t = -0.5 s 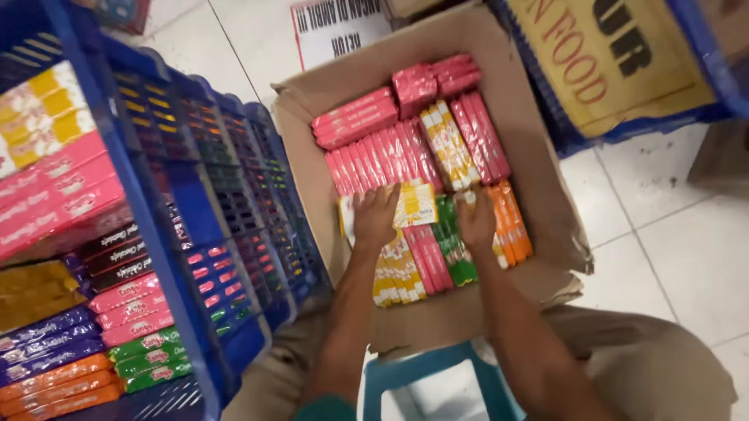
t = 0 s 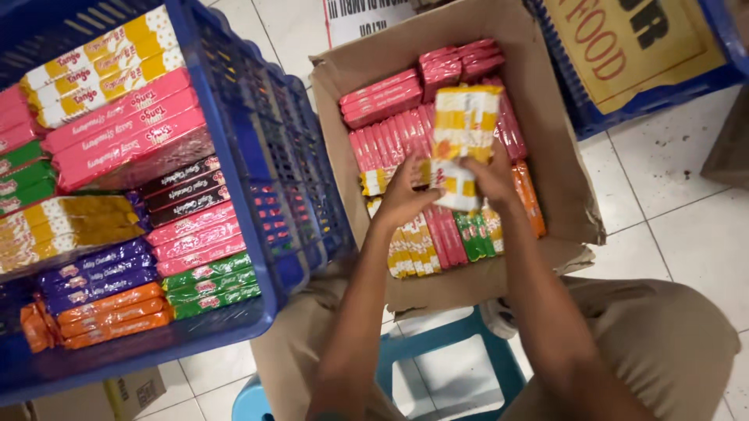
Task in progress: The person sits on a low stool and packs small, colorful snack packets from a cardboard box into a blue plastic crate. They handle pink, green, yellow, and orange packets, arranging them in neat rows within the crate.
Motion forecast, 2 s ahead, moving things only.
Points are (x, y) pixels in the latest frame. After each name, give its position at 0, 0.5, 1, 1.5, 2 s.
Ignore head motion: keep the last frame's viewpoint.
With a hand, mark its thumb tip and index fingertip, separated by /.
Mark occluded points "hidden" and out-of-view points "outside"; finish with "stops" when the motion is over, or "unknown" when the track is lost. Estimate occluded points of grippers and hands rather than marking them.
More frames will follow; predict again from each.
bunch of yellow-and-white snack packets: (465, 146) (448, 114) (451, 118) (445, 125) (446, 126)
left hand: (447, 195)/(420, 151) (418, 248)/(407, 230) (423, 243)/(412, 226) (419, 250)/(407, 235) (398, 203)/(399, 176)
right hand: (449, 158)/(471, 138) (439, 144)/(468, 112) (437, 143)/(454, 106) (432, 148)/(438, 124) (449, 168)/(453, 142)

